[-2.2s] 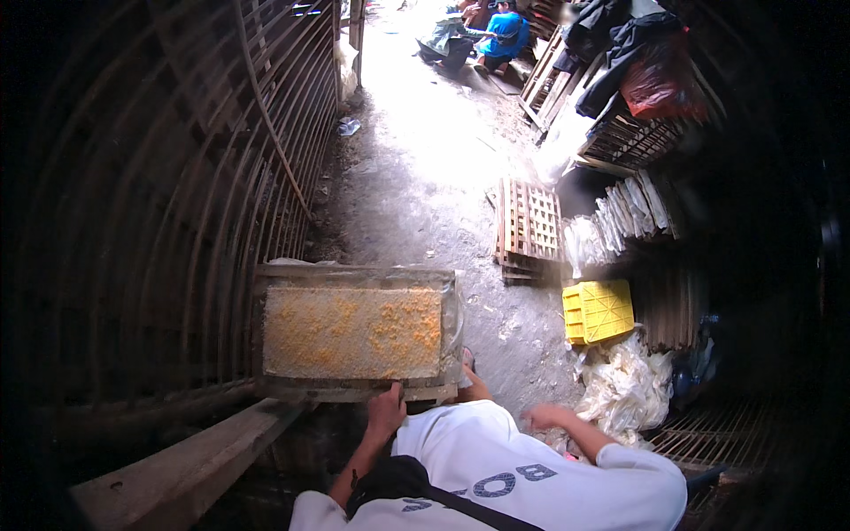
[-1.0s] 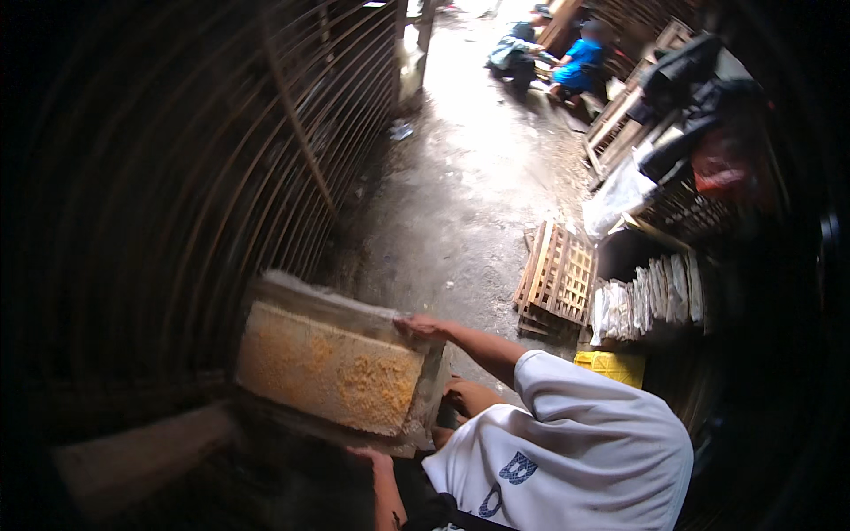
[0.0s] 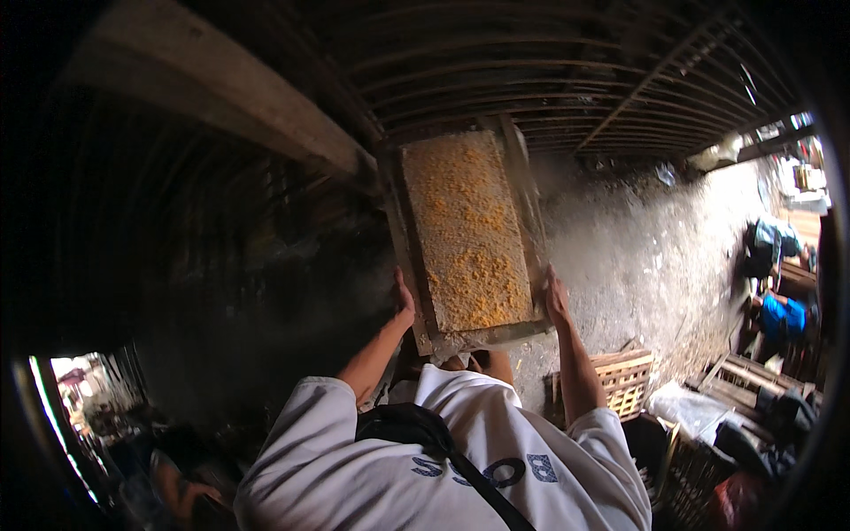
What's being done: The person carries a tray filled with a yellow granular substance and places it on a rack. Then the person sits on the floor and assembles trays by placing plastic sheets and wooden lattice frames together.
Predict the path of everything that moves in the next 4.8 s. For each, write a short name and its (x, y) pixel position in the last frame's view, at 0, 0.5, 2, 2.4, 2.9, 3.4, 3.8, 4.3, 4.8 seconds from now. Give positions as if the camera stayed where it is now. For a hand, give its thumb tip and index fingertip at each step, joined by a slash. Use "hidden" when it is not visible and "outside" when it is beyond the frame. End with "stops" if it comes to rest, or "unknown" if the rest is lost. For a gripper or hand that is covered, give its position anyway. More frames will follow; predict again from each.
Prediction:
wooden tray with yellow granular slab: (465, 232) (447, 246) (757, 381) (790, 344) (808, 325) (818, 314) (820, 310) (821, 332) hidden
left hand: (384, 274)/(387, 268) (364, 286)/(371, 272) (741, 337)/(732, 343) (781, 297)/(770, 300) (802, 287)/(795, 291) (815, 281)/(810, 284) (818, 280)/(813, 282) (821, 305)/(817, 307) unknown
right hand: (552, 266)/(544, 284) (535, 303)/(532, 326) (715, 439)/(704, 441) (760, 396)/(753, 397) (788, 363)/(779, 367) (804, 338)/(795, 343) (811, 327)/(803, 332) (812, 350)/(807, 351) (815, 355)/(812, 353)

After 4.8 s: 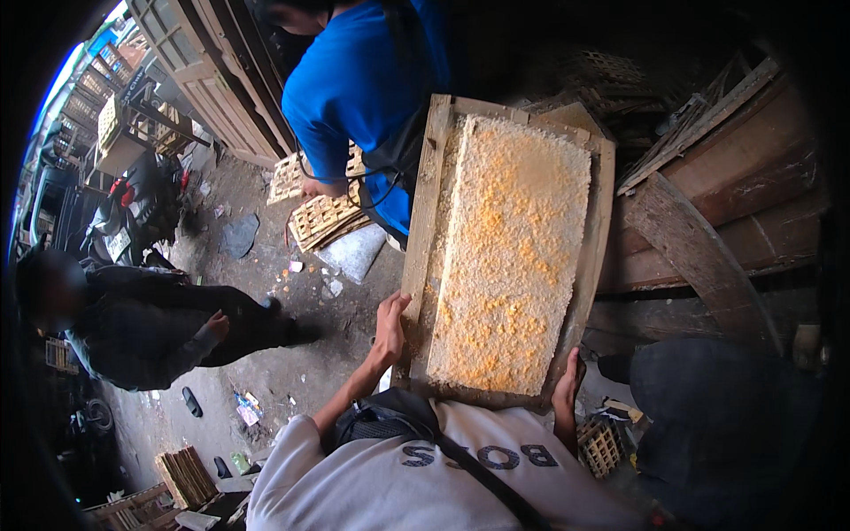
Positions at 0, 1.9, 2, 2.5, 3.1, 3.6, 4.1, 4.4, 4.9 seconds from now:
wooden tray with yellow granular slab: (509, 255) (518, 130) (522, 128) (560, 135) (562, 136) (562, 134) (558, 144) (563, 136) (559, 145)
left hand: (404, 298)/(412, 294) (476, 74)/(477, 85) (483, 71)/(483, 83) (540, 71)/(535, 81) (540, 80)/(537, 89) (529, 78)/(526, 85) (504, 76)/(501, 84) (522, 78)/(521, 82) (529, 91)/(528, 92)
right hand: (576, 350)/(565, 351) (560, 138)/(552, 150) (564, 137)/(554, 147) (575, 144)/(577, 154) (584, 146)/(583, 150) (584, 142)/(584, 148) (584, 140)/(585, 149) (587, 137)/(588, 146) (587, 147)/(588, 151)

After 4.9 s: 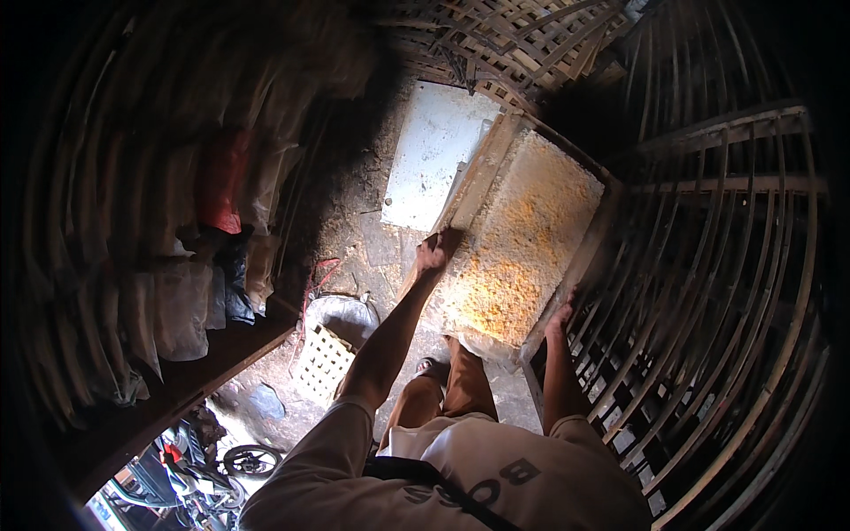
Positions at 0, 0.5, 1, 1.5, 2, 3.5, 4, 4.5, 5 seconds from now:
left hand: (441, 248)/(439, 236) (428, 240)/(428, 229) (420, 254)/(418, 237) (347, 360)/(347, 350) (372, 495)/(353, 481) (598, 530)/(602, 525) (634, 509)/(636, 502) (673, 518)/(671, 514) (701, 510)/(698, 508)
right hand: (570, 295)/(573, 286) (567, 291)/(571, 282) (559, 298)/(551, 296) (533, 358)/(527, 357) (470, 431)/(470, 429) outside outside outside (671, 528)/(670, 525)

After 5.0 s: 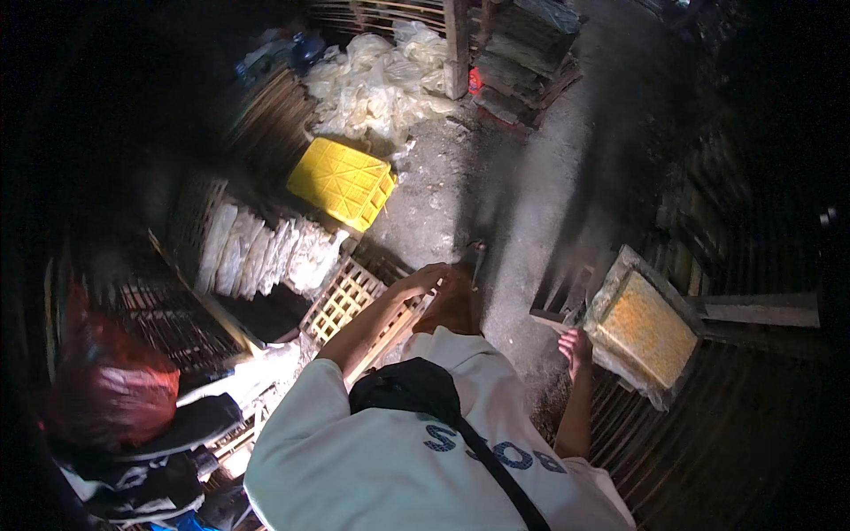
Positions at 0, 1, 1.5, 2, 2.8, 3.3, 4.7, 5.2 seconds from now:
left hand: (453, 268)/(456, 272) (609, 155)/(597, 164) (601, 148)/(590, 155) (608, 178)/(604, 176) (607, 185)/(608, 184) (587, 190)/(586, 187) (582, 232)/(579, 229) (604, 227)/(598, 226)
right hand: (578, 330)/(567, 332) (582, 265)/(567, 265) (559, 262)/(549, 259) (476, 252)/(470, 243) (490, 281)/(487, 275) (450, 241)/(450, 235) (447, 284)/(445, 277) (479, 298)/(477, 292)

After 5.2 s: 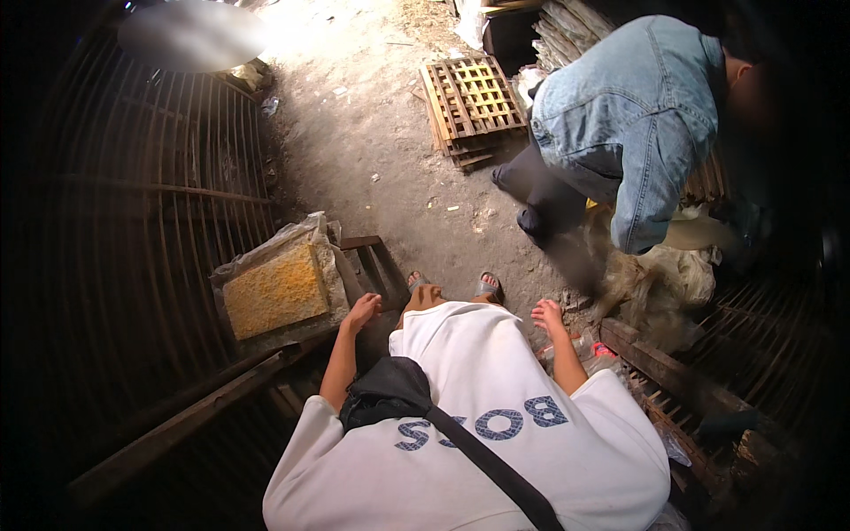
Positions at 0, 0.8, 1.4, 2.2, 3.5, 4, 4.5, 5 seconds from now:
left hand: (380, 297)/(381, 297) (375, 207)/(379, 201) (389, 115)/(394, 125) (387, 85)/(381, 93) (388, 66)/(379, 69) (410, 84)/(403, 93) (469, 124)/(463, 131) (517, 142)/(509, 143)
right hand: (539, 299)/(536, 303) (497, 310)/(495, 318) (486, 204)/(484, 213) (416, 162)/(410, 169) (417, 158)/(414, 168) (399, 226)/(390, 231) (490, 258)/(479, 262) (551, 251)/(546, 254)

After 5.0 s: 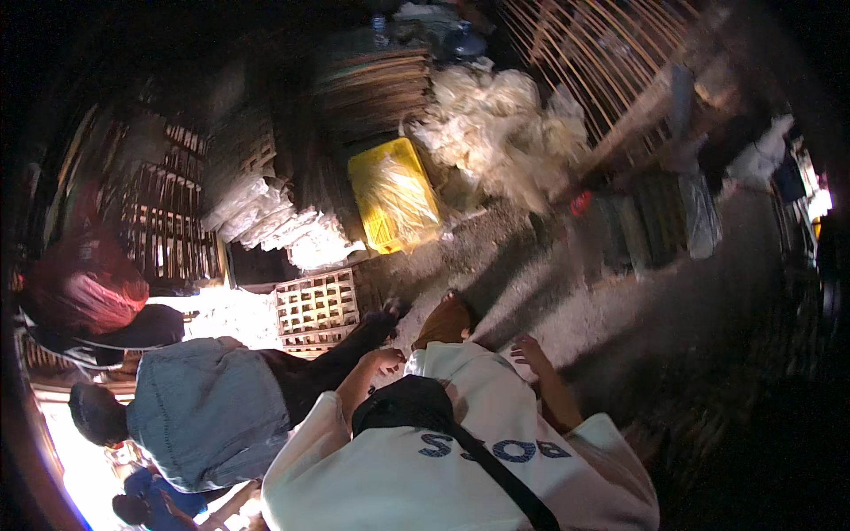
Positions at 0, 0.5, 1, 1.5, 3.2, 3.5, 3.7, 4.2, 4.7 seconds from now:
translucent plastic sheet: (402, 199) (402, 199) (402, 199) (402, 199) (402, 199) (449, 210) (438, 216) (430, 342) (482, 282)
left hand: (403, 360)/(402, 363) (399, 258)/(401, 258) (442, 330)/(436, 321) (467, 306)/(452, 309) (426, 255)/(425, 256) (449, 243)/(449, 245) (451, 242)/(451, 243) (465, 262)/(476, 269) (467, 283)/(480, 290)
right hand: (513, 340)/(513, 341) (469, 261)/(449, 258) (555, 244)/(536, 263) (544, 302)/(540, 318) (408, 251)/(398, 259) (410, 250)/(407, 252) (393, 259)/(393, 260) (462, 324)/(465, 333) (459, 285)/(465, 289)

